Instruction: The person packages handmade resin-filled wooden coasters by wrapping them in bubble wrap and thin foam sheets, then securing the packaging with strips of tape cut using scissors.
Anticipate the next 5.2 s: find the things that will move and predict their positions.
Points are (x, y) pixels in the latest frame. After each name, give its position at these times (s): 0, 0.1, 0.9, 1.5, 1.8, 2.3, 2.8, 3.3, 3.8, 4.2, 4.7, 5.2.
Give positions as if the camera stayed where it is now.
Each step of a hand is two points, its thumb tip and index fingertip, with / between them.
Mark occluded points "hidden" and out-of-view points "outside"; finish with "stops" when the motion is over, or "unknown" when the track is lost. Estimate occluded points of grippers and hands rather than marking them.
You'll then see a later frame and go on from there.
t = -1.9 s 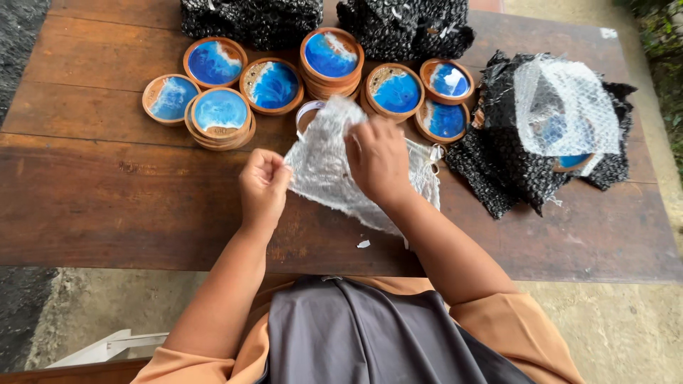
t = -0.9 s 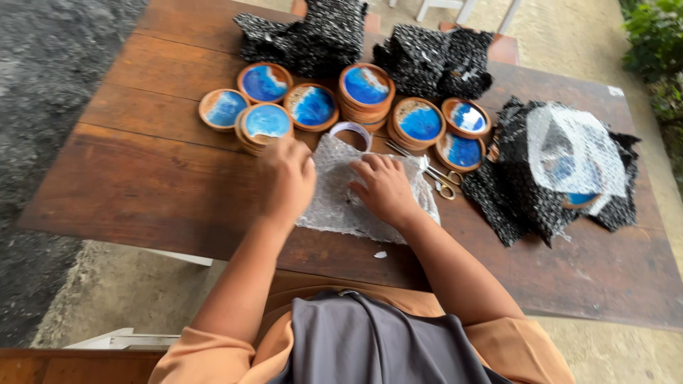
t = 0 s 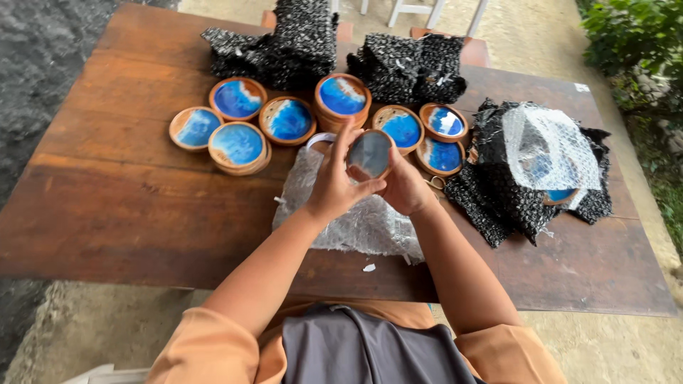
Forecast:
clear bubble wrap sheet: (350, 219) (350, 219) (355, 202) (370, 200) (366, 201) (366, 197) (352, 194) (341, 186) stops
small wooden resin coaster: (369, 156) (381, 149) (378, 178) (373, 182) stops
left hand: (391, 186)/(353, 120) (375, 179)/(350, 135) (341, 170)/(347, 173) (318, 156)/(312, 148) (326, 165)/(308, 167) (324, 145)/(320, 157) (315, 143)/(318, 156) (378, 206)/(354, 198) (356, 202)/(350, 210) (346, 214)/(351, 195) (357, 234)/(354, 231) (354, 231)/(350, 229)
right hand: (393, 136)/(361, 135) (403, 142)/(371, 135) (356, 213)/(361, 157) (420, 165)/(428, 168) (408, 174)/(418, 175) (397, 169)/(398, 167) (379, 173)/(373, 168) (378, 171)/(375, 163) (366, 185)/(363, 167) (362, 189)/(363, 165) stops

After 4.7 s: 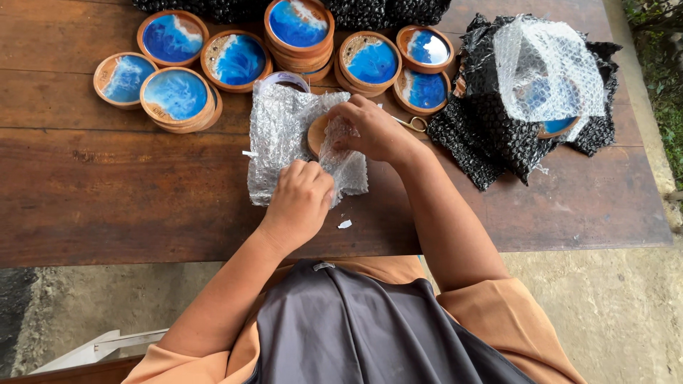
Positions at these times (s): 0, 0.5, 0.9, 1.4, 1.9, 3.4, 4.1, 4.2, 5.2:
thin white tape strip: (249, 154) (249, 154) (249, 154) (249, 154) (249, 154) (245, 160) (323, 203) (336, 210) hidden
left hand: (330, 195)/(326, 193) (323, 194)/(318, 192) (357, 184)/(356, 189) (360, 195)/(355, 194) (345, 221)/(345, 216) (263, 171)/(263, 178) (339, 221)/(346, 213) (325, 218)/(337, 211) (347, 223)/(330, 202)

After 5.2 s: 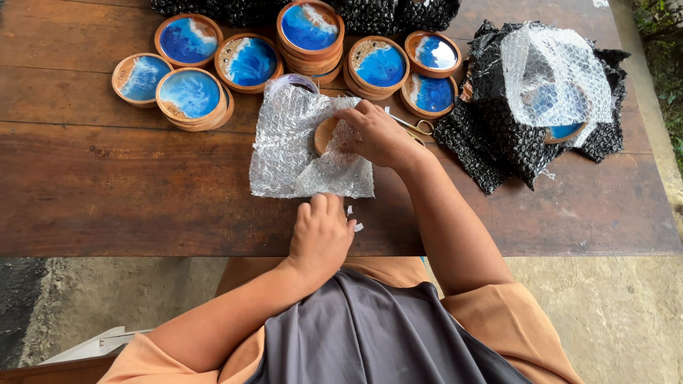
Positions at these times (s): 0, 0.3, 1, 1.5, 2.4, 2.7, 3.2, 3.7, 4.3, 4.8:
clear bubble wrap sheet: (309, 143) (309, 144) (313, 147) (318, 152) (319, 152) (316, 151) (343, 159) stops
white tape roll: (295, 86) (295, 86) (295, 86) (295, 86) (295, 86) (295, 86) (295, 86) (295, 86) (281, 105) (283, 102)
left hand: (352, 223)/(335, 202) (330, 219)/(343, 213) (342, 143)/(340, 140) (334, 145)/(339, 125) (265, 119)/(255, 121) (295, 128)/(279, 136) (345, 145)/(337, 144) (358, 164)/(342, 119) (301, 134)/(297, 123) (331, 115)/(337, 110)
right hand: (340, 145)/(334, 117) (340, 146)/(335, 118) (343, 149)/(348, 109) (359, 108)/(359, 97) (343, 147)/(343, 117) (341, 148)/(344, 118) (350, 145)/(344, 118) (347, 116)/(357, 113) (356, 118)/(361, 116) (354, 121)/(358, 115)

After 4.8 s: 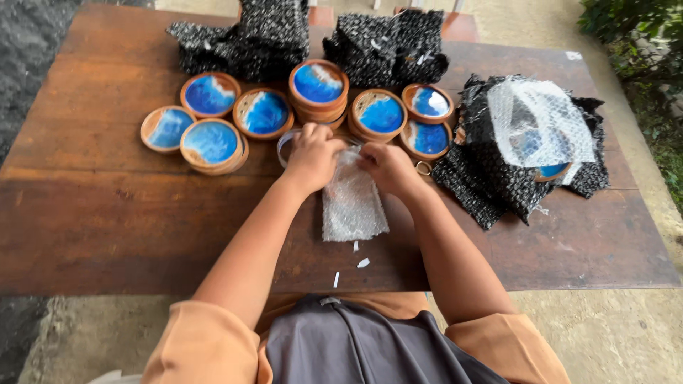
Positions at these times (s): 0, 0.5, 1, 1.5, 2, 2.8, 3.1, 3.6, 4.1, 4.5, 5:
white tape roll: (293, 147) (292, 143) (300, 148) (300, 148) (300, 148) (300, 148) (300, 144) (302, 132) (315, 146) (307, 136) (312, 142)
gold-handled scissors: (419, 166) (419, 166) (419, 166) (419, 166) (419, 166) (393, 166) (392, 167) (392, 166) (394, 148) (370, 150) (364, 157)
left hand: (336, 157)/(342, 152) (341, 148)/(335, 146) (342, 195)/(344, 176) (341, 195)/(344, 175) (352, 198)/(351, 173) (356, 197)/(355, 170) (311, 166)/(320, 152) (308, 158)/(307, 151) (306, 152)/(307, 157) (301, 150)/(304, 154) (303, 153)/(307, 164)
right hand: (357, 162)/(361, 156) (363, 167)/(370, 162) (379, 162)/(375, 166) (365, 182)/(369, 166) (361, 177)/(365, 173) (409, 183)/(408, 168) (411, 181)/(408, 169) (410, 182)/(405, 175) (423, 177)/(416, 168) (380, 194)/(384, 164) (375, 202)/(382, 171)

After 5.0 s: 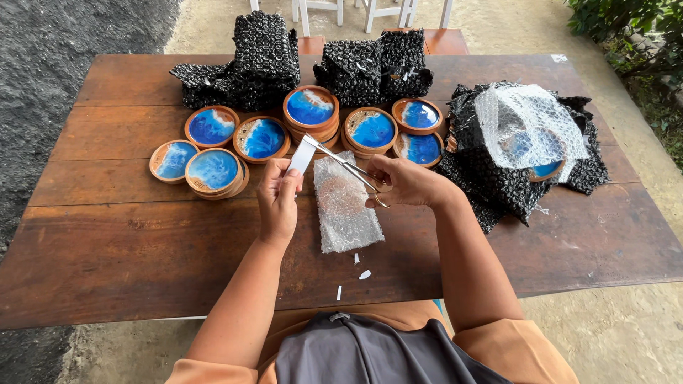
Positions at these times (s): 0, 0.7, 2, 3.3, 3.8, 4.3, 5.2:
white tape roll: (301, 158) (307, 160) (284, 163) (278, 177) stops
gold-handled scissors: (350, 167) (351, 166) (352, 139) (343, 174) (351, 157) (391, 172) (377, 186)
left hand: (295, 169)/(300, 179) (302, 171)/(304, 180) (293, 172)/(294, 175) (305, 174)/(306, 170) (295, 162)/(296, 165) (319, 173)/(324, 167) (324, 189)/(337, 168)
right hand: (370, 211)/(374, 181) (369, 206)/(374, 179) (382, 178)/(379, 152) (368, 191)/(368, 162) (380, 193)/(379, 164) (413, 195)/(415, 177) (337, 171)/(336, 165)

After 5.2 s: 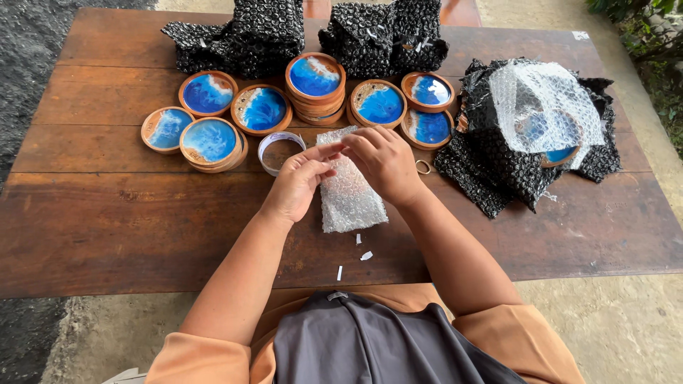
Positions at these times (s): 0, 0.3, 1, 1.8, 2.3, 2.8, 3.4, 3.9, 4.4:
left hand: (328, 167)/(342, 145) (326, 166)/(340, 142) (315, 156)/(327, 138) (340, 182)/(337, 171) (350, 178)/(348, 173) (349, 182)/(355, 167) (353, 183)/(358, 163) (354, 183)/(358, 163) (354, 181)/(361, 173)
right hand: (343, 148)/(342, 141) (344, 146)/(342, 145) (357, 141)/(357, 138) (369, 154)/(368, 132) (363, 166)/(361, 128) (379, 152)/(374, 135) (368, 167)/(373, 168) (371, 168)/(373, 165) (374, 168)/(375, 167)

